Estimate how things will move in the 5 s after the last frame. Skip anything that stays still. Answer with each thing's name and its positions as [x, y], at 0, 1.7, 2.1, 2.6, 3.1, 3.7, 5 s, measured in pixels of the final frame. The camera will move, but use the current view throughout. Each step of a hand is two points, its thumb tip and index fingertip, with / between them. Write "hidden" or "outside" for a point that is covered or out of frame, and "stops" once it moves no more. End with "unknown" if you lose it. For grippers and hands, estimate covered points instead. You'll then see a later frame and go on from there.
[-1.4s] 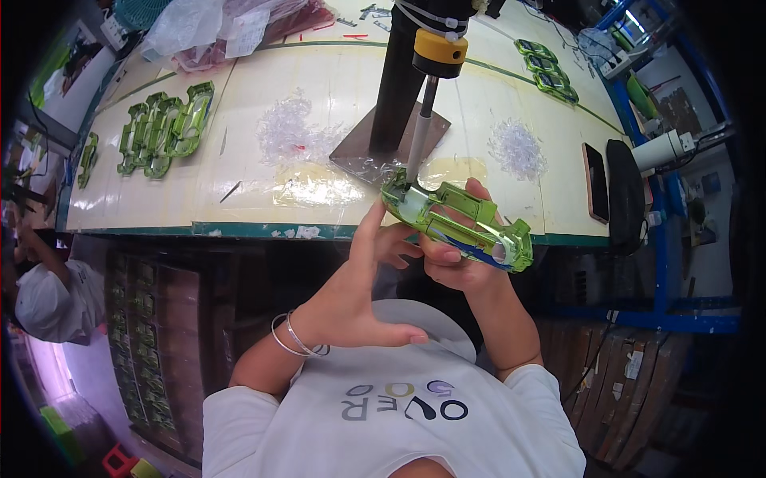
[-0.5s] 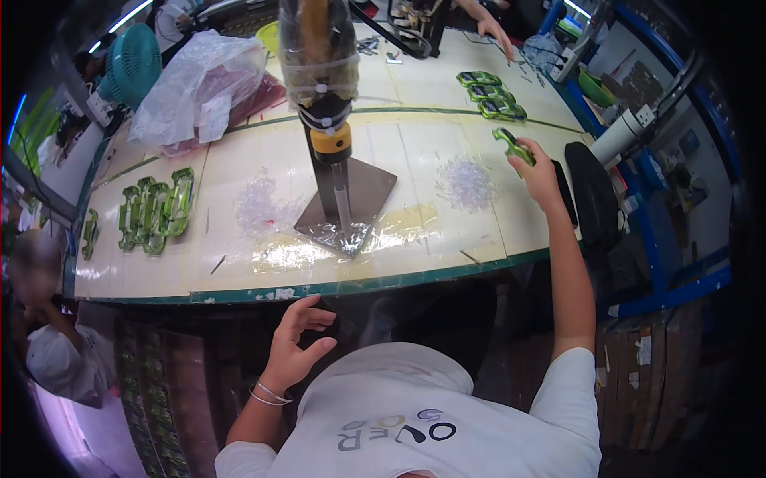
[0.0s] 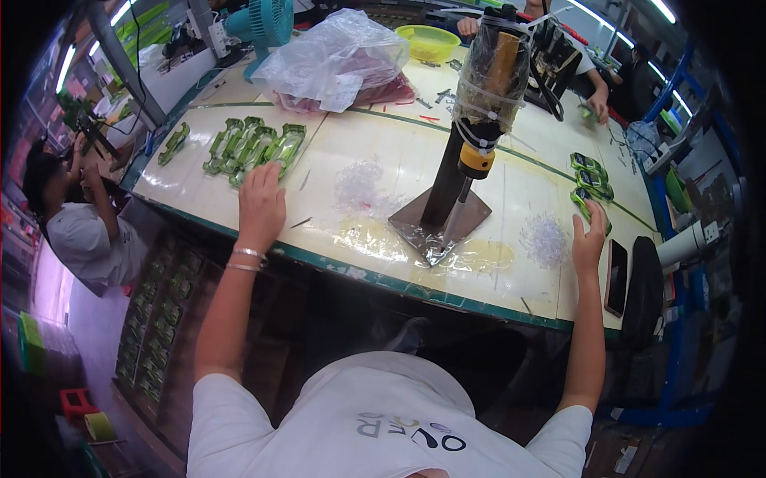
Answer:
green toy car shell: [283, 151] [461, 349] [463, 340] [460, 343] [459, 337] [446, 351] [446, 348]
left hand: [281, 188]/[279, 171] [370, 280]/[377, 270] [414, 345]/[424, 326] [414, 352]/[427, 334] [417, 353]/[434, 326] [392, 315]/[408, 317] [418, 330]/[431, 331]
right hand: [578, 218]/[586, 202] [440, 354]/[431, 321] [426, 364]/[462, 315] [428, 362]/[461, 321] [424, 358]/[457, 317] [553, 258]/[556, 249] [547, 289]/[547, 288]

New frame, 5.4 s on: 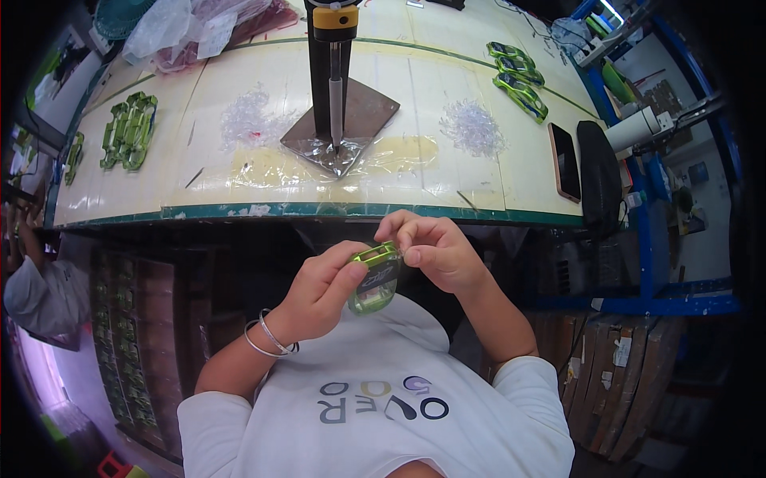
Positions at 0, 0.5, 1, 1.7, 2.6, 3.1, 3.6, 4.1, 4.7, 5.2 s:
green toy car shell: [373, 277] [371, 280] [361, 292] [356, 287] [375, 206] [380, 207] [387, 204] [381, 188] [387, 183] [387, 182]
left hand: [360, 267]/[375, 258] [365, 272]/[375, 264] [357, 271]/[365, 266] [349, 280]/[344, 229] [363, 245]/[347, 154] [370, 235]/[352, 161] [381, 235]/[345, 156] [364, 282]/[316, 162] [366, 305]/[316, 166] [367, 307]/[316, 167]
right hand: [409, 258]/[407, 256] [403, 266]/[404, 253] [383, 272]/[369, 249] [365, 299]/[362, 237] [405, 159]/[339, 158] [418, 163]/[347, 163] [424, 163]/[366, 160] [410, 148]/[351, 164] [417, 150]/[358, 161] [415, 149]/[362, 162]

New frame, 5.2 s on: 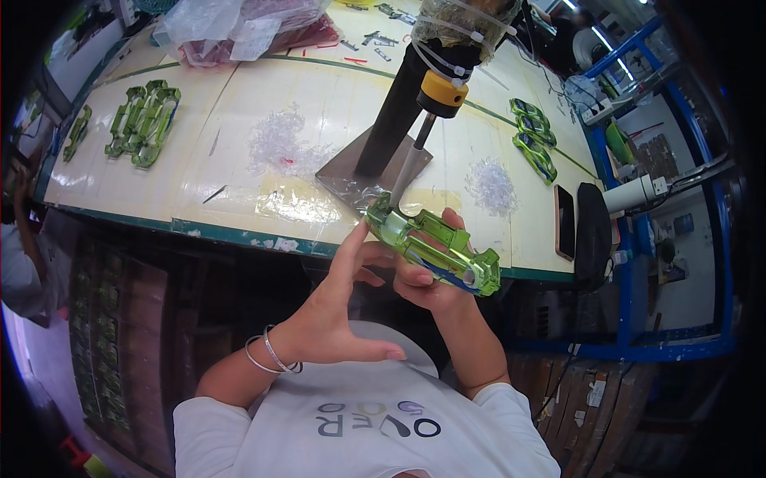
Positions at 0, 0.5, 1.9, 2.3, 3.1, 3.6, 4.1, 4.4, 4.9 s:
green toy car shell: [432, 244] [426, 248] [539, 158] stops
green toy car shell: [157, 128] [157, 128] [157, 128] [154, 152] [375, 315] [392, 314] [392, 306] [397, 296] [399, 299]
left hand: [398, 356]/[364, 216] [395, 350]/[360, 220] [241, 206]/[231, 186] [178, 182]/[173, 176] [252, 180]/[256, 179] [252, 163]/[251, 162] [276, 206]/[282, 198] [307, 261]/[313, 241] [371, 313]/[380, 294]
right hand: [451, 209]/[406, 218] [442, 213]/[400, 222] [546, 178]/[547, 166] [541, 215]/[542, 208] [352, 337]/[376, 281] [361, 337]/[388, 284] [365, 333]/[391, 280] [369, 324]/[399, 268] [376, 323]/[404, 266]

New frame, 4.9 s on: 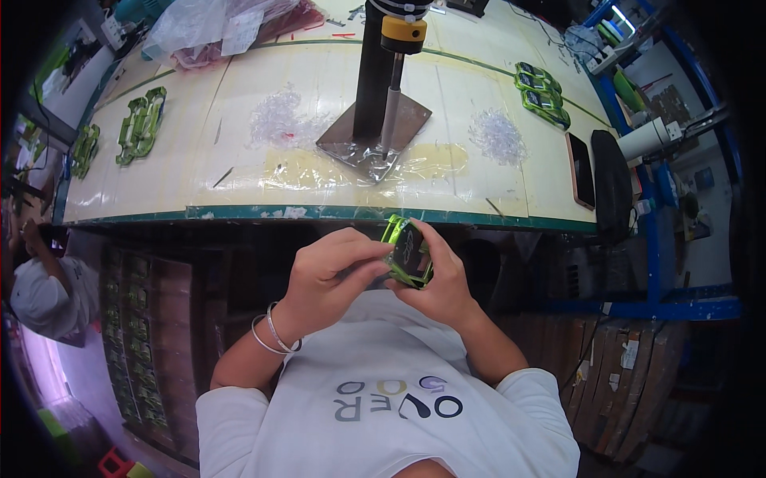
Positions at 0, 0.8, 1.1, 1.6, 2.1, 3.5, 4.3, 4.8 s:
green toy car shell: [407, 251] [407, 253] [406, 252] [408, 250] [415, 255] [408, 270] [415, 270] [428, 280]
left hand: [381, 269]/[387, 247] [378, 274]/[386, 248] [370, 271]/[387, 245] [370, 264]/[372, 241] [379, 266]/[382, 252] [364, 255]/[381, 255] [393, 261]/[411, 259] [411, 280]/[418, 275]
right hand: [392, 283]/[413, 221] [394, 283]/[413, 222] [395, 283]/[408, 226] [391, 284]/[405, 224] [408, 280]/[417, 230] [530, 151]/[532, 154] [546, 154]/[544, 156] [451, 269]/[449, 267]

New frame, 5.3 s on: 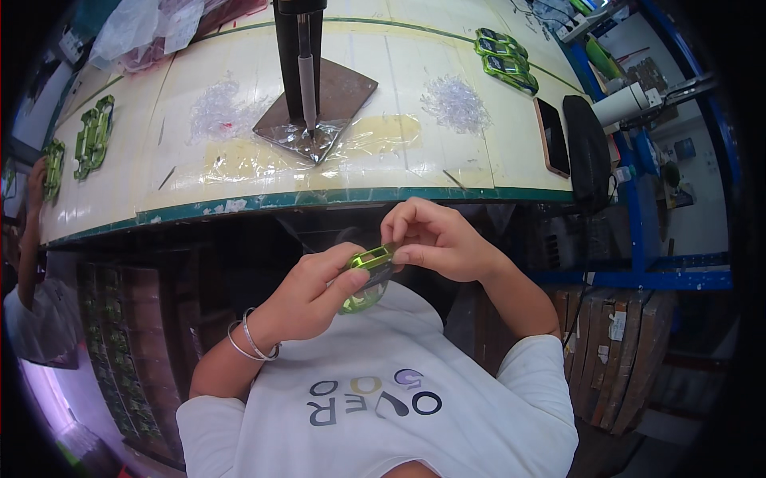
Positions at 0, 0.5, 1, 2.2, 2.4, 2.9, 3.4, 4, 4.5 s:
green toy car shell: [365, 278] [362, 248] [350, 283] [331, 185] [329, 182] [340, 181] [326, 166] [319, 154] [323, 155]
left hand: [363, 276]/[369, 270] [349, 261]/[367, 234] [354, 313]/[345, 231] [341, 229]/[320, 140] [344, 223]/[320, 141] [352, 223]/[319, 139] [343, 277]/[293, 148] [345, 296]/[289, 147] [346, 300]/[288, 151]
right hand: [399, 253]/[397, 247] [351, 284]/[360, 240] [357, 312]/[356, 269] [394, 148]/[328, 139] [392, 151]/[330, 140] [410, 146]/[351, 136] [396, 134]/[326, 151] [392, 131]/[335, 147] [395, 131]/[332, 145]

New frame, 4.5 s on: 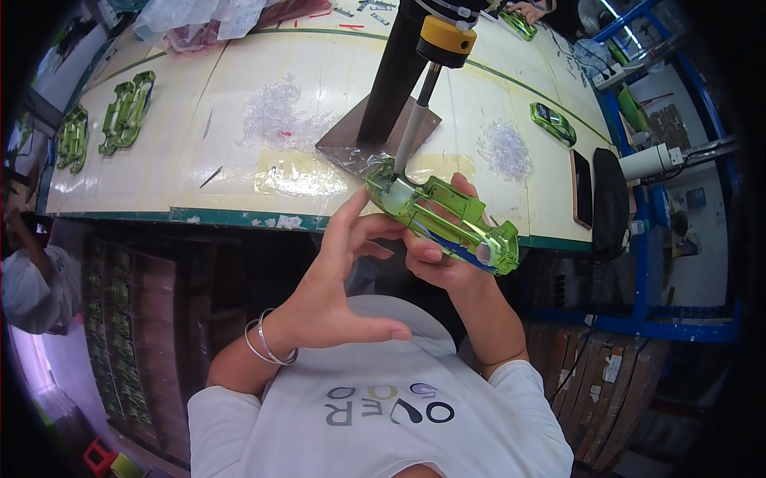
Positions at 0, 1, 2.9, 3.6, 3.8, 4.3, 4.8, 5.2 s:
green toy car shell: [442, 216] [552, 146] [557, 116] stops
green toy car shell: [135, 109] [135, 109] [397, 266] [396, 291] [382, 295] [376, 272] stops
left hand: [407, 335]/[367, 182] outside/[528, 466] [248, 142]/[250, 140] [242, 128]/[248, 121] [233, 135]/[231, 137] [244, 174]/[249, 161] [364, 298]/[376, 266] [388, 298]/[396, 266]
right hand: [461, 176]/[406, 182] [553, 157]/[560, 139] [371, 302]/[396, 247] [370, 324]/[395, 273] [363, 330]/[386, 278] [376, 313]/[406, 256] [382, 299]/[408, 236] [387, 297]/[410, 238]

